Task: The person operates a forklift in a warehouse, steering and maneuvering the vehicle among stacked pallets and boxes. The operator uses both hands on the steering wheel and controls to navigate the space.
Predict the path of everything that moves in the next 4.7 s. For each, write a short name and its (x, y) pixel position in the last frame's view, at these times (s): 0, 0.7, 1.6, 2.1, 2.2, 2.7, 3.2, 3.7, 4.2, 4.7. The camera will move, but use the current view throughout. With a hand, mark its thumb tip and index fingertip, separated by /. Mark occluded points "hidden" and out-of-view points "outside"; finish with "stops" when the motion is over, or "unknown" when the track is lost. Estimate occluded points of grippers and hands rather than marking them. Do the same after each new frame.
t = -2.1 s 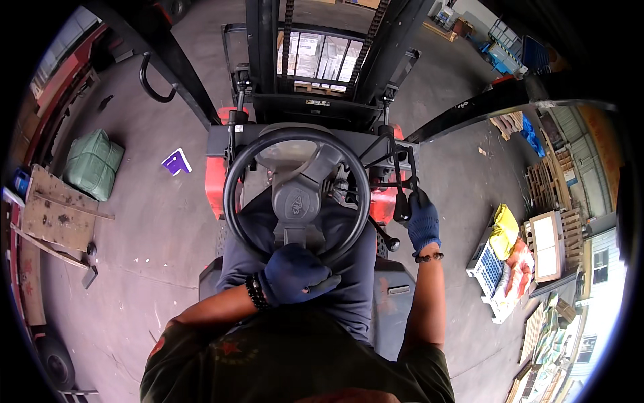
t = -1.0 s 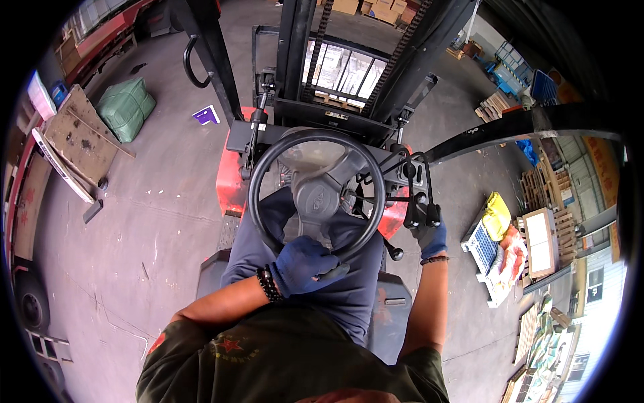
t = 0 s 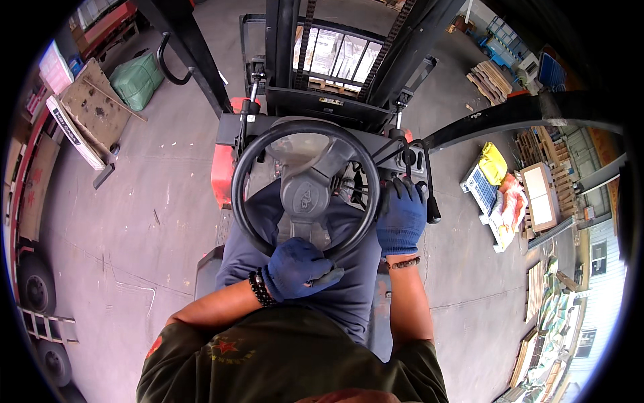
black steering wheel: (306, 191) (304, 198) (244, 152) (248, 148) (248, 150) (252, 158) (257, 172) (259, 182) (266, 188) (271, 198)
black hydraulic lift lever: (408, 199) (399, 223) (330, 156) (333, 154) (333, 155) (339, 162) (344, 173) (347, 183) (358, 194) (368, 203)
left hand: (336, 274)/(326, 270) (330, 282)/(322, 277) (250, 208)/(240, 210) (264, 204)/(261, 202) (266, 206)/(264, 203) (279, 221)/(277, 217) (284, 243)/(284, 234) (287, 255)/(289, 244) (298, 262)/(296, 257) (313, 273)/(295, 270)
right hand: (389, 196)/(394, 181) (377, 226)/(385, 212) (307, 167)/(314, 160) (307, 162)/(315, 155) (307, 162)/(315, 156) (318, 164)/(323, 161) (328, 177)/(333, 171) (332, 186)/(339, 177) (342, 192)/(348, 183) (352, 199)/(357, 191)

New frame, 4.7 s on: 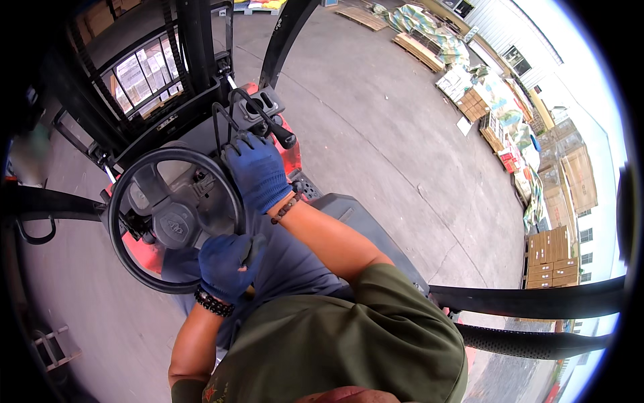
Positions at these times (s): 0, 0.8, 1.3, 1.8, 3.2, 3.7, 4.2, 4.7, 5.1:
black steering wheel: (176, 223) (211, 217) (227, 223) (235, 220) outside (220, 253) (232, 288) (249, 296) (244, 291)
black hydraulic lift lever: (247, 150) (294, 151) (311, 151) (314, 153) (295, 216) stops
gear lever with round black knob: hidden hidden hidden hidden (365, 212) (319, 147) (313, 164) (322, 162) (311, 148)
left hand: (261, 240)/(247, 253) (319, 169)/(300, 183) (244, 104)/(230, 127) (172, 185)/(173, 193) (470, 200)/(374, 258) (310, 307)/(303, 309) (123, 293)/(143, 290) (375, 243)/(363, 245) (308, 349)/(304, 352)
right hand: (234, 161)/(232, 152) (277, 158)/(277, 146) (290, 153)/(289, 143) (294, 150)/(293, 142) (333, 189)/(328, 186) (302, 145)/(304, 150) (294, 170)/(298, 161) (288, 140)/(291, 131) (292, 135)/(294, 128)

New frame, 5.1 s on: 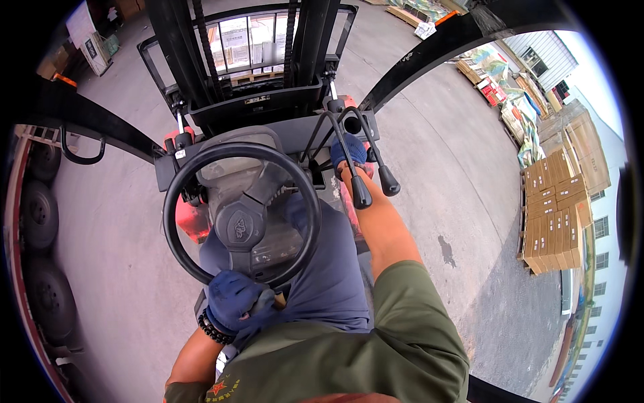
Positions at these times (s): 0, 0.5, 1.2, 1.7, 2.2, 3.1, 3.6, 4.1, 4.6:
black steering wheel: (241, 220) (213, 207) (216, 206) (206, 223) (193, 234) (155, 282) (165, 277) (167, 270) (151, 277)
gear lever with round black knob: (347, 146) (337, 149) (324, 147) (323, 157) (321, 165) (300, 194) (290, 193) (286, 195) (282, 196)
left hand: (269, 292)/(264, 291) (138, 178)/(153, 189) (177, 133)/(184, 142) (159, 157)/(167, 168) (138, 237)/(147, 242) (222, 241)/(210, 250) (253, 289)/(241, 286) (205, 330)/(198, 329) (113, 218)/(116, 224)
right hand: (335, 131)/(340, 126) (318, 140)/(327, 122) (304, 139)/(313, 117) (305, 147)/(314, 127) (301, 146)/(311, 126) (278, 160)/(287, 144) (280, 169)/(289, 153) (277, 171)/(288, 156) (269, 164)/(280, 150)

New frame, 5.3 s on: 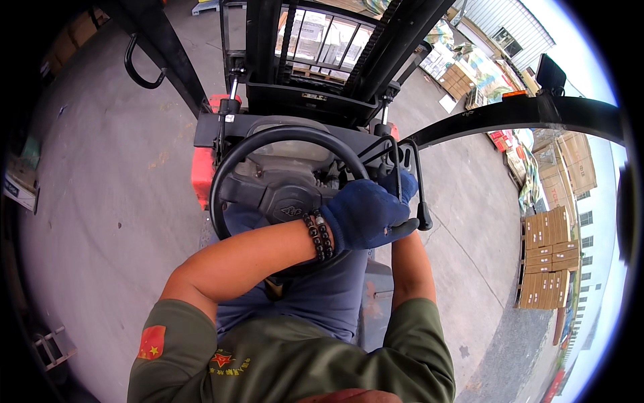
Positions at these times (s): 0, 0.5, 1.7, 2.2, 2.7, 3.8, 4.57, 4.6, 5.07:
black steering wheel: (291, 204) (279, 217) (282, 257) (248, 263) (231, 273) (231, 280) (230, 275) (231, 275) (232, 268)
black hydraulic tilt lever: (423, 210) (423, 210) (423, 210) (423, 210) (423, 210) (360, 261) (357, 257) (358, 256) (354, 249)
black hydraulic lift lever: (399, 191) (399, 191) (399, 191) (399, 191) (368, 228) (366, 221) (363, 219) (364, 219) (361, 214)
gear lever with round black knob: (401, 182) (399, 188) (394, 202) (474, 244) stops
left hand: (411, 223)/(391, 218) (400, 200)/(378, 199) (230, 226)/(229, 233) (209, 276)/(205, 273) (194, 287)/(192, 289) (256, 340)/(247, 341) (270, 342)/(257, 340) (271, 341)/(258, 340) (271, 334)/(259, 333)
right hand: (378, 163)/(387, 157) (375, 164)/(385, 158) (374, 188)/(385, 182) (429, 222)/(420, 212) (343, 233)/(345, 225) (345, 228)/(347, 223) (341, 225)/(343, 221) (342, 225)/(343, 220) (339, 218)/(340, 214)

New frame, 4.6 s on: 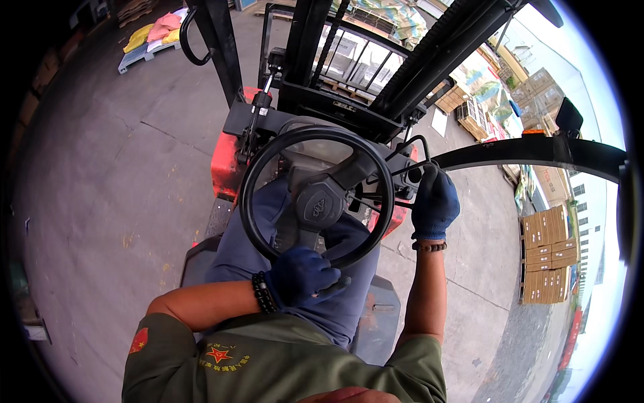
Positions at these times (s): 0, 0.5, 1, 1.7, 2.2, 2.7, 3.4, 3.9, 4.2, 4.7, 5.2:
black steering wheel: (317, 201) (316, 198) (309, 185) (299, 257) (262, 351) (530, 316) (533, 293) (532, 283) (490, 256) (387, 249) (372, 246)
black hydraulic tilt lever: (437, 199) (433, 198) hidden hidden hidden (443, 229) stops
black hydraulic lift lever: (428, 184) (424, 182) (432, 176) (473, 193) (476, 220) (536, 257) (526, 244) (502, 258) (470, 263) (428, 239) (433, 221)
left hand: (343, 282)/(329, 280) (343, 275)/(330, 273) (348, 285)/(329, 284) (491, 371)/(452, 374) (551, 360)/(509, 371) (524, 338)/(517, 341) (522, 333)/(524, 333) (522, 347)/(517, 351) (492, 322)/(490, 323) (402, 297)/(398, 295) (386, 295)/(383, 292)
right hand: (429, 168)/(427, 168) (423, 166)/(422, 165) (434, 152)/(433, 151) (529, 187)/(518, 188) (543, 247)/(528, 244) (568, 285)/(565, 285) (563, 264)/(560, 264) (556, 273)/(557, 268) (514, 272)/(513, 267) (439, 245)/(440, 242) (437, 230)/(436, 228)

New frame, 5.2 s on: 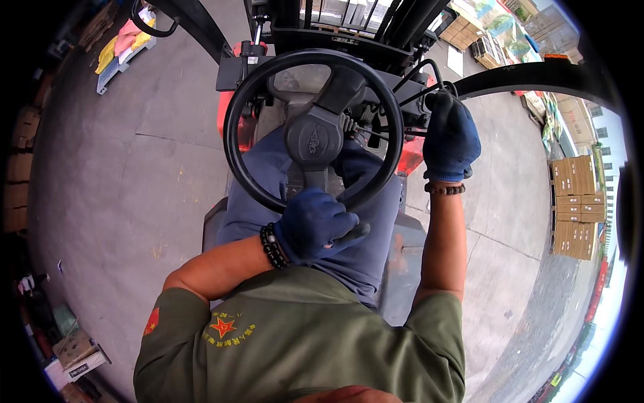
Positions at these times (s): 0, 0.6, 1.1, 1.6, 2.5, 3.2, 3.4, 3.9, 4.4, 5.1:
black steering wheel: (313, 135) (256, 113) (66, 171) hidden hidden (20, 181) (31, 177) (82, 109) hidden (136, 76)
black hydraulic tilt lever: (461, 141) hidden hidden hidden hidden outside outside (484, 28) (533, 144) (533, 144)
black hydraulic lift lever: (443, 113) (451, 61) outside hidden hidden (436, 152) stops
left hand: (358, 229)/(350, 223) (326, 251)/(310, 244) (125, 341)/(112, 324) unknown
right hand: (440, 97)/(439, 95) (451, 30)/(443, 39) outside (354, 42)/(360, 43) (380, 46)/(380, 51) unknown

